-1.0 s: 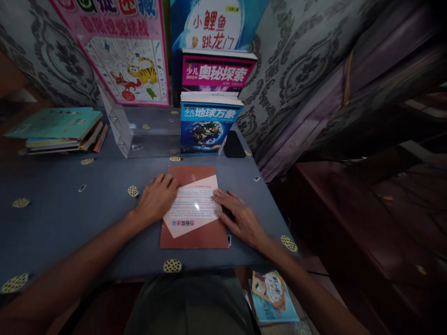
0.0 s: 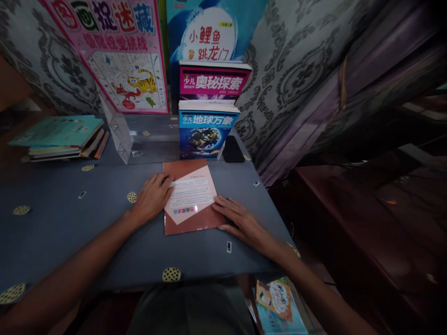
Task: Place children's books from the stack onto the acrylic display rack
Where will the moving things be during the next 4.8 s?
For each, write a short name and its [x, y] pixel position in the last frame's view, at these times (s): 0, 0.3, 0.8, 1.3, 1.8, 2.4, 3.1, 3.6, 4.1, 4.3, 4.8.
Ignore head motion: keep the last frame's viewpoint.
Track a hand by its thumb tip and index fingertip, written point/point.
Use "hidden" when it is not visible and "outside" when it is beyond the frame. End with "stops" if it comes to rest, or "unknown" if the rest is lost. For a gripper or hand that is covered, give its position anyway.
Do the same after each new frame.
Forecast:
orange-brown hidden-pictures book: [191, 194] [191, 194] [190, 195] [192, 194] [190, 197] [190, 197] [194, 193] [211, 193] [201, 184] [199, 196] [200, 199]
left hand: [172, 187]/[174, 179] [171, 187]/[174, 178] [172, 188]/[174, 178] [172, 188]/[174, 179] [172, 187]/[175, 179] [166, 196]/[188, 201] [172, 194]/[188, 193] [190, 186]/[190, 188] [181, 165]/[175, 166] [183, 181]/[175, 179] [174, 182]/[174, 177]
right hand: [219, 227]/[211, 206] [218, 226]/[209, 207] [228, 235]/[215, 229] [163, 273]/[157, 243] [222, 249]/[211, 226] [223, 233]/[214, 216] [220, 237]/[215, 216] [235, 219]/[228, 205] [227, 200]/[218, 191] [218, 205]/[215, 193] [222, 188]/[218, 183]

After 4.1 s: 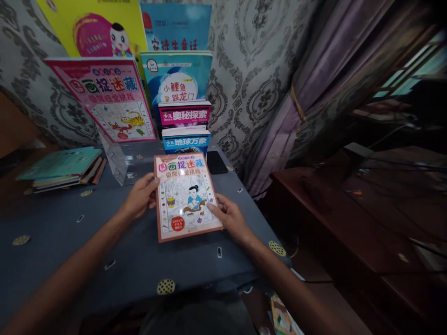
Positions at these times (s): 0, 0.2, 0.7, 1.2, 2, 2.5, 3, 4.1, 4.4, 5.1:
orange-brown hidden-pictures book: [185, 195] [187, 206] [189, 209] [190, 210] [189, 209] [186, 208] [186, 209] [164, 219] stops
left hand: [166, 179]/[163, 181] [171, 194]/[166, 193] [165, 197]/[165, 192] [165, 199]/[167, 192] [166, 200]/[167, 192] [166, 200]/[167, 192] [165, 200]/[167, 192] [163, 196]/[165, 191] [180, 202]/[178, 193] [194, 206]/[191, 202]
right hand: [207, 205]/[202, 200] [203, 212]/[202, 203] [206, 197]/[204, 194] [156, 196]/[156, 185] [199, 185]/[192, 182] [216, 212]/[205, 221] [214, 243]/[201, 239] [173, 303]/[167, 272] [172, 279]/[165, 272] [205, 183]/[199, 188]

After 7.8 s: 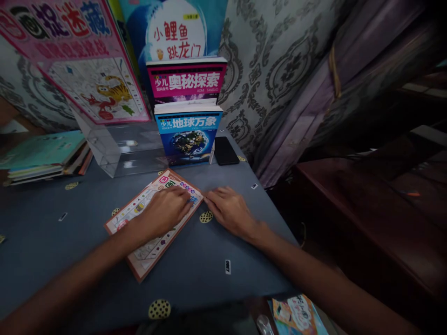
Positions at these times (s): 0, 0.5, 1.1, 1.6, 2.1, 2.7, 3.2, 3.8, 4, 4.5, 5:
orange-brown hidden-pictures book: [156, 220] [161, 218] [163, 206] [165, 204] [164, 205] [165, 206] [165, 209] [164, 207] [161, 208] [160, 209] [165, 208]
left hand: [191, 202]/[188, 203] [182, 201]/[181, 190] [176, 193]/[175, 184] [178, 198]/[177, 193] [189, 244]/[190, 228] [190, 241]/[188, 233] [188, 239]/[192, 229] [184, 241]/[189, 232] [184, 240]/[188, 232] [182, 231]/[187, 229] [148, 194]/[150, 184]
right hand: [204, 199]/[201, 199] [194, 198]/[190, 184] [185, 178]/[182, 172] [185, 177]/[180, 171] [186, 178]/[180, 172] [204, 217]/[191, 204] [205, 220]/[193, 203] [200, 241]/[183, 229] [200, 246]/[184, 231] [199, 237]/[190, 239] [172, 189]/[172, 176]

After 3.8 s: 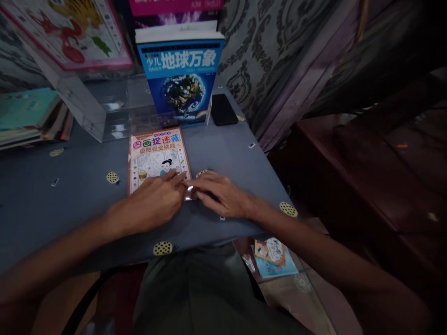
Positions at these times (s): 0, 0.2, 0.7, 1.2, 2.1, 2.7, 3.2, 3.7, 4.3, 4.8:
orange-brown hidden-pictures book: [161, 166] [157, 167] [156, 168] [162, 171] [162, 173] [157, 171] [148, 166] [96, 133] outside hidden
left hand: [183, 196]/[187, 189] [183, 195]/[186, 190] [180, 187]/[185, 186] [142, 157]/[144, 148] [122, 138]/[118, 136] [116, 136]/[133, 141] [101, 135]/[120, 134] [34, 130]/[67, 123] unknown
right hand: [198, 193]/[181, 183] [198, 198]/[182, 185] [197, 190]/[188, 192] [167, 151]/[166, 139] [173, 171]/[170, 153] [176, 157]/[183, 132] [158, 134]/[159, 133] [123, 113]/[117, 122] outside outside

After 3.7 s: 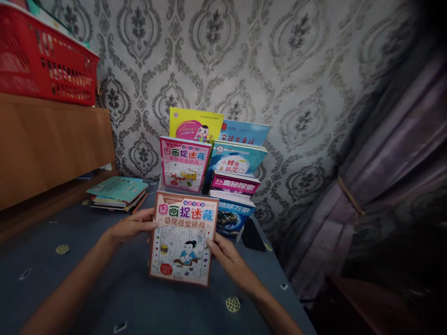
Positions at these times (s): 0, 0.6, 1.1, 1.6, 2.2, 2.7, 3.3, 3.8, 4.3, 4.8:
orange-brown hidden-pictures book: [183, 238] [178, 169] [182, 154] [181, 159] [185, 164] stops
left hand: [159, 226]/[167, 222] [158, 164]/[163, 157] [160, 152]/[166, 145] [160, 156]/[166, 151] [168, 159]/[171, 155] [165, 159]/[165, 153] [166, 158]/[165, 160] [166, 157]/[165, 160] [166, 159]/[166, 162] [167, 160]/[166, 164]
right hand: [207, 239]/[194, 235] [198, 178]/[192, 174] [202, 162]/[197, 156] [199, 166]/[196, 164] [201, 168]/[202, 152] [198, 176]/[196, 162] [197, 178]/[195, 171] [189, 183]/[190, 172] stops

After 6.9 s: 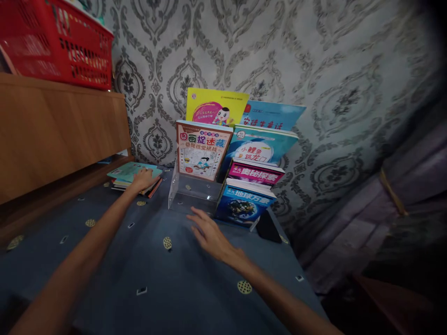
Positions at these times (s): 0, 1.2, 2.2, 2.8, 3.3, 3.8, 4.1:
thin mint-green book: [133, 173] [136, 185] [130, 203] [127, 224] [138, 232] [149, 241] [181, 247]
left hand: [160, 176]/[155, 173] [133, 203]/[141, 192] [113, 222]/[130, 209] [105, 248]/[128, 230] unknown
right hand: [194, 228]/[185, 217] [198, 258]/[189, 252] [196, 258]/[187, 252] [196, 258]/[187, 252] [195, 257]/[187, 252] [201, 248]/[195, 238] [217, 248]/[212, 236]

